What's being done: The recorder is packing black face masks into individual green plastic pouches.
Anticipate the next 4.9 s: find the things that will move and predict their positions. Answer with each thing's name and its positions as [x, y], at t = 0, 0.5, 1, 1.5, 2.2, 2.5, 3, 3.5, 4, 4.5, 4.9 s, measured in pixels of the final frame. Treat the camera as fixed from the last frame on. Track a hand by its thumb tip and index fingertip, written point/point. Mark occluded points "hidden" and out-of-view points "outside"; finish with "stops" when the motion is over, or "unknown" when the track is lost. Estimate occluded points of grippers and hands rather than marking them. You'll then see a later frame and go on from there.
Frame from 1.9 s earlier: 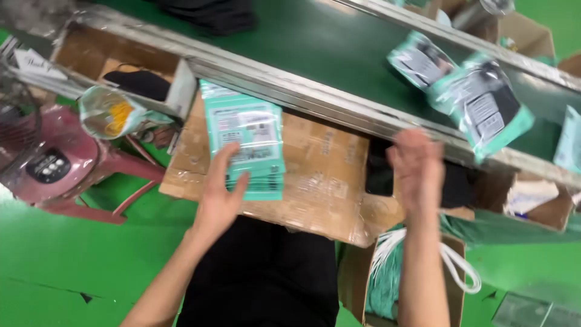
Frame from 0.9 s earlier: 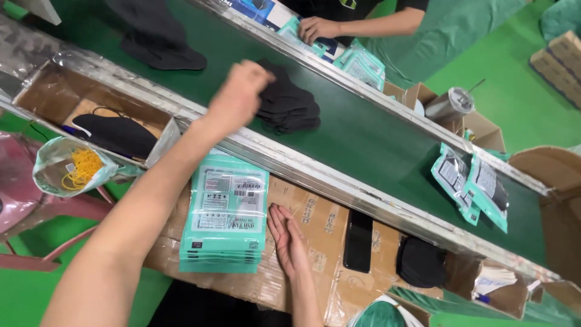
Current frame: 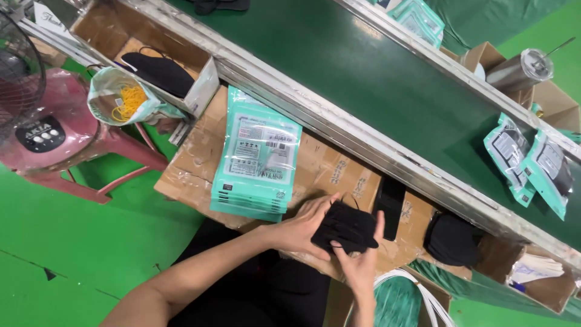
bunch of black face masks: [347, 228] [352, 236] [347, 232] [295, 202] [332, 220] [345, 202] [343, 231] [341, 265] [358, 271] [342, 266] [330, 262]
green plastic pouch: [260, 153] [260, 153] [270, 163] [274, 152] [317, 175] [302, 149] [336, 239] [311, 248] [329, 254] [341, 256] [328, 259]
left hand: [329, 260]/[336, 194] [336, 261]/[343, 203] [273, 206]/[282, 199] [280, 179]/[279, 173] [308, 215]/[307, 206] [314, 204]/[313, 199] [342, 248]/[361, 219] [301, 220]/[308, 213] [339, 241]/[342, 234] [350, 250]/[346, 243] [334, 258]/[336, 253]
right hand: [333, 242]/[380, 212] [335, 254]/[383, 232] [357, 250]/[365, 239] [308, 198]/[314, 187] [333, 218]/[350, 204] [330, 232]/[327, 219] [344, 258]/[356, 246] [373, 253]/[376, 252] [366, 259]/[366, 262] [351, 262]/[361, 258] [339, 267]/[350, 264]

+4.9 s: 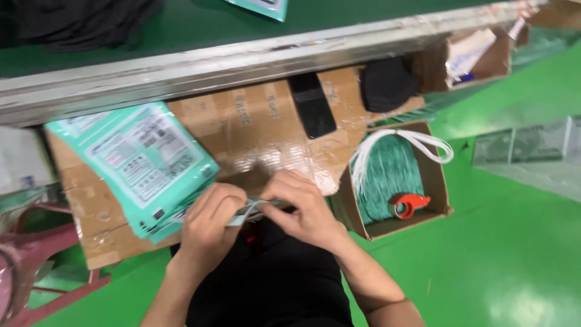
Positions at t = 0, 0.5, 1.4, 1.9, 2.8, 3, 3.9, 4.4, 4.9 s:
bunch of black face masks: [231, 224] [219, 228] [236, 214] outside outside hidden hidden hidden hidden
green plastic pouch: [250, 209] [226, 215] [249, 204] outside stops
stack of black masks with some white edges: [388, 84] [388, 84] [388, 84] [388, 84] [371, 86] [353, 90] [334, 112] [277, 172] [278, 160]
left hand: [248, 209]/[241, 207] [166, 218]/[169, 213] [207, 184]/[206, 179] [212, 203]/[189, 173] [259, 211]/[255, 177] [283, 184]/[288, 158] [318, 133]/[305, 98] [280, 186]/[250, 138] [278, 177]/[268, 141]
right hand: [262, 208]/[266, 201] [291, 212]/[293, 204] [278, 200]/[272, 188] [355, 78]/[369, 59] [379, 117]/[375, 79] [349, 107]/[361, 83] [333, 126]/[359, 92] [278, 186]/[298, 133] [281, 175]/[295, 138]

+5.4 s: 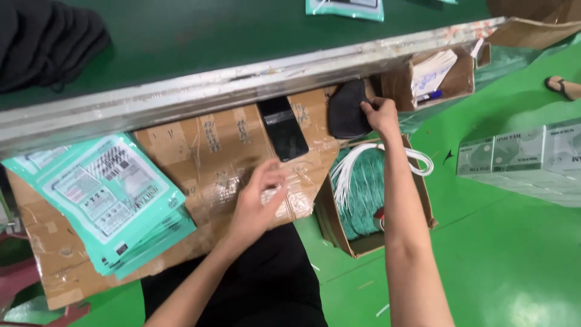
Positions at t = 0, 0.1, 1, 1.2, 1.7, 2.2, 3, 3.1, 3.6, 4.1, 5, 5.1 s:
stack of black masks with some white edges: [350, 110] [350, 105] [345, 102] [349, 94] stops
bunch of black face masks: [47, 45] [47, 45] outside [14, 10] [239, 176] [226, 185] [270, 174] [284, 177] [242, 189] [235, 176] [129, 230] [139, 237]
green plastic pouch: hidden hidden hidden hidden hidden hidden [82, 188] [82, 188] [82, 188] [82, 188] [70, 197] [77, 195]
left hand: [283, 189]/[274, 157] [280, 200]/[273, 168] [46, 79]/outside [38, 54]/[18, 35] [227, 196]/[243, 170] [235, 201]/[194, 142] [229, 197]/[223, 164] [232, 184]/[231, 163] [238, 204]/[195, 144] [245, 189]/[221, 151] [102, 220]/[97, 214] [96, 219]/[90, 216]
right hand: [362, 102]/[368, 104] [362, 96]/[369, 93] [361, 93]/[359, 86] [368, 91]/[367, 82] [260, 189]/[262, 161] [249, 194]/[263, 143] [277, 180]/[290, 160] [289, 178]/[299, 161] [255, 190]/[281, 138] [254, 192]/[250, 175] [168, 195]/[165, 184] [172, 204]/[176, 193]

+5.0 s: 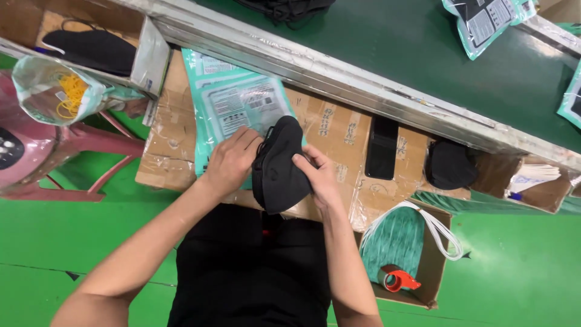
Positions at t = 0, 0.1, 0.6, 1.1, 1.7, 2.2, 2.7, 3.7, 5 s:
bunch of black face masks: [280, 166] [282, 175] [309, 171] [350, 124] [337, 194] [328, 221] [328, 220] [346, 203] [503, 99]
green plastic pouch: [243, 116] [256, 118] [294, 122] [336, 129] [358, 190] [349, 213] [350, 210] [363, 201] [500, 102]
left hand: [255, 147]/[258, 140] [260, 143]/[260, 139] [302, 170]/[292, 142] [343, 199]/[344, 184] [345, 174]/[347, 165] [346, 185]/[346, 179] [353, 196]/[354, 191] [374, 189]/[379, 178] [173, 228]/[143, 213]
right hand: [296, 158]/[296, 148] [293, 166]/[298, 160] [327, 165]/[337, 154] [348, 174]/[345, 168] [394, 195]/[406, 185] [396, 194]/[395, 193] [369, 202]/[370, 193] [395, 207]/[398, 203] [115, 117]/[123, 113]

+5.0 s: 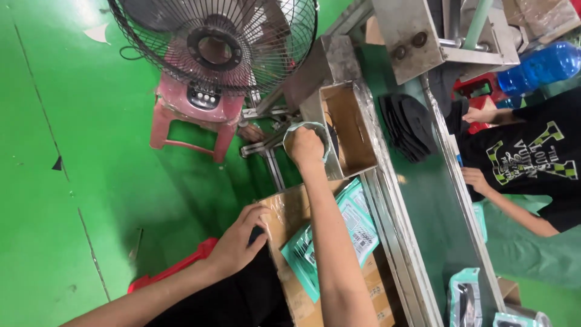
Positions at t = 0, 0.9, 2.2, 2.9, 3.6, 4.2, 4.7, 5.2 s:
stack of black masks with some white edges: outside outside outside outside outside outside [334, 310] [313, 314]
yellow rubber band: hidden [393, 230] hidden outside outside outside hidden hidden
left hand: [266, 238]/[269, 211] [379, 236]/[388, 213] outside outside/[349, 313] outside outside [313, 309]/[326, 295] [299, 311]/[309, 299]
right hand: [294, 138]/[298, 141] [389, 239]/[390, 238] outside outside outside outside outside outside

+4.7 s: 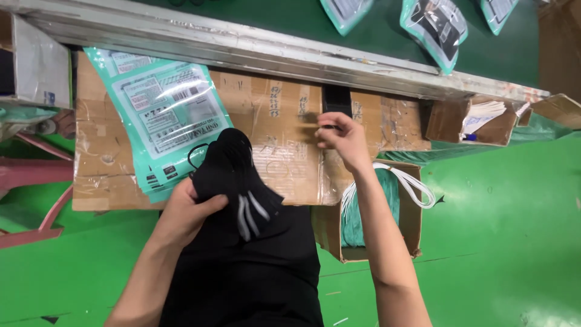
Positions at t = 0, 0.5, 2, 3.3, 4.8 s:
stack of black masks with some white edges: [234, 180] [224, 205] [307, 217] [299, 186] [399, 122]
yellow rubber band: hidden hidden hidden [278, 180] [396, 117]
left hand: [225, 201]/[226, 175] [221, 218]/[224, 194] [286, 218]/[298, 202] [273, 188]/[267, 160] outside
right hand: [319, 135]/[317, 121] [294, 161]/[293, 155] [392, 170]/[345, 159] [319, 180]/[323, 171] [408, 125]/[412, 127]

